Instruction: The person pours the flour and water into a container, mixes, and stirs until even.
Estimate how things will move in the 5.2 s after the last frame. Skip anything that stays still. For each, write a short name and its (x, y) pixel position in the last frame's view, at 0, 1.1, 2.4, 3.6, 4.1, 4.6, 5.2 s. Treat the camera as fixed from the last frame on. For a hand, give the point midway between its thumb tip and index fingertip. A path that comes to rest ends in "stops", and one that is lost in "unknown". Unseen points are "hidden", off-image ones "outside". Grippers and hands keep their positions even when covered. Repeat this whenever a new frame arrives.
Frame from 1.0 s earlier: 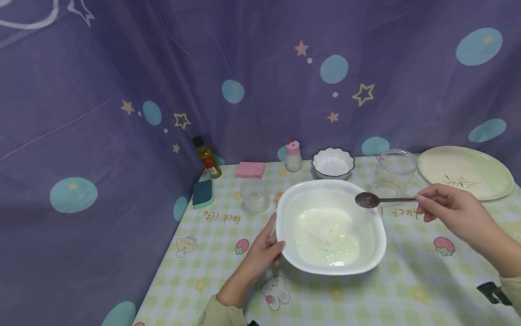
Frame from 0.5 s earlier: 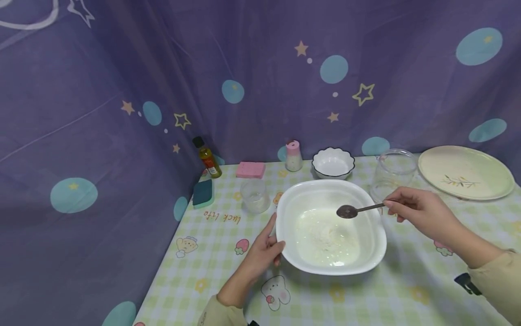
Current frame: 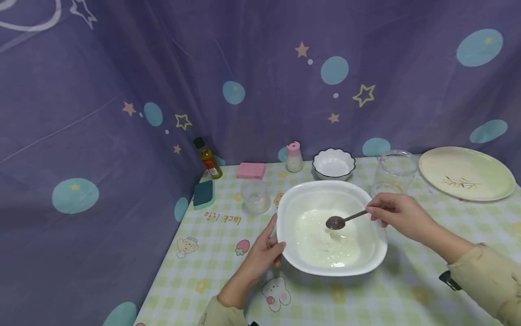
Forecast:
dark brown spoon: (353, 216) (337, 218) (357, 228) (341, 229) (333, 226) (333, 216) (348, 209)
right hand: (361, 212) (341, 213) (359, 222) (345, 221) (337, 220) (338, 212) (350, 206)

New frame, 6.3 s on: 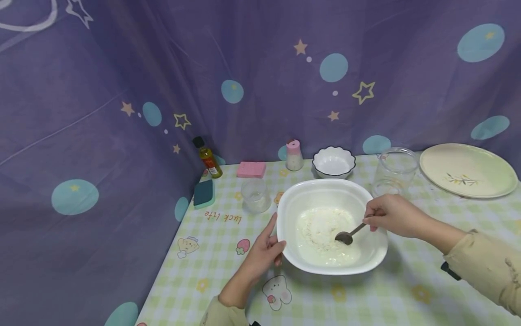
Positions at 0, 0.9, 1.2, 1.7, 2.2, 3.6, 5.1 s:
dark brown spoon: (356, 230) (343, 233) (335, 234) (325, 228) (327, 217) (364, 223) (351, 213)
right hand: (361, 223) (346, 225) (340, 229) (328, 226) (331, 216) (366, 219) (354, 213)

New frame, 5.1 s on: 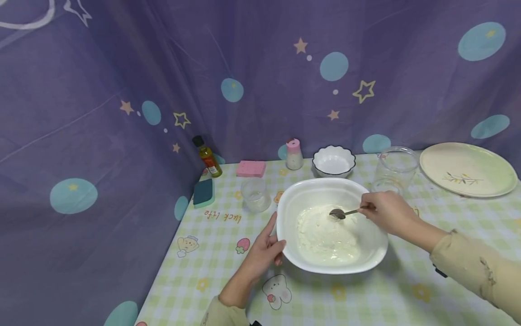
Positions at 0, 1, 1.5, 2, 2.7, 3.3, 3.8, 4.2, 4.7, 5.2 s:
dark brown spoon: (351, 212) (355, 235) (334, 237) (322, 227) (321, 211) (334, 205) (352, 208) (360, 214) (357, 230) (339, 233)
right hand: (355, 213) (358, 230) (338, 232) (326, 226) (323, 211) (339, 207) (358, 209) (365, 213) (363, 223) (347, 228)

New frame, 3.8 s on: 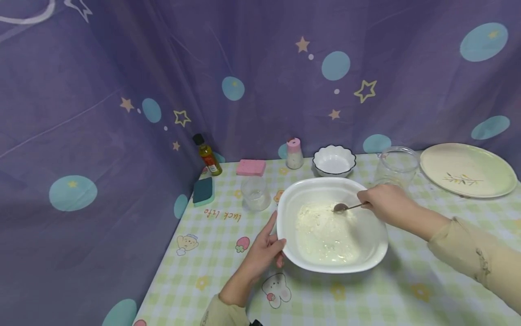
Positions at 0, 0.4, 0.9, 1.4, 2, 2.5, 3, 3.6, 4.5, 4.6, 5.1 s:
dark brown spoon: (353, 207) (361, 214) (358, 229) (340, 233) (321, 217) (319, 208) (334, 202) (354, 204) (365, 217) (366, 220) (359, 228)
right hand: (359, 209) (366, 212) (364, 222) (347, 227) (328, 217) (325, 211) (344, 201) (362, 202) (372, 214) (372, 216) (364, 225)

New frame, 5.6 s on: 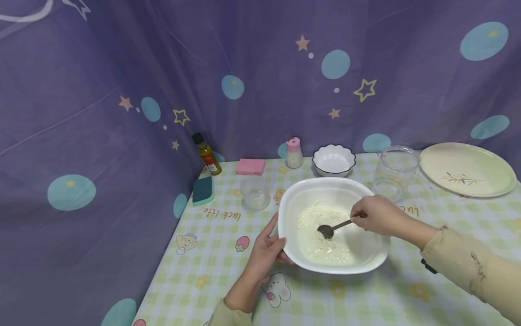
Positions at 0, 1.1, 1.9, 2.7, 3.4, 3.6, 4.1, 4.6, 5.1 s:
dark brown spoon: (339, 225) (349, 208) (353, 225) (347, 210) (365, 217) (368, 224) (354, 240) (332, 229) (329, 212)
right hand: (346, 222) (354, 206) (360, 221) (354, 207) (370, 214) (372, 220) (361, 235) (340, 226) (337, 211)

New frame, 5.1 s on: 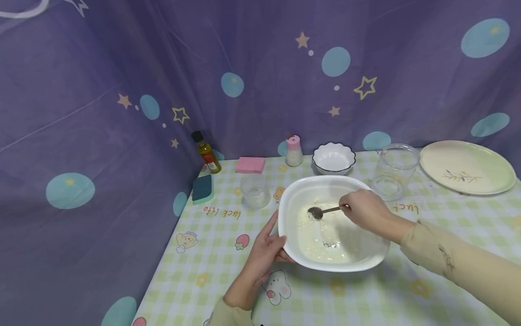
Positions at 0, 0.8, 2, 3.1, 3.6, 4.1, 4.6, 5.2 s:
dark brown spoon: (329, 210) (348, 204) (351, 233) (355, 207) (366, 219) (351, 242) (324, 231) (339, 209)
right hand: (337, 209) (358, 207) (362, 229) (363, 205) (372, 216) (357, 233) (333, 226) (347, 209)

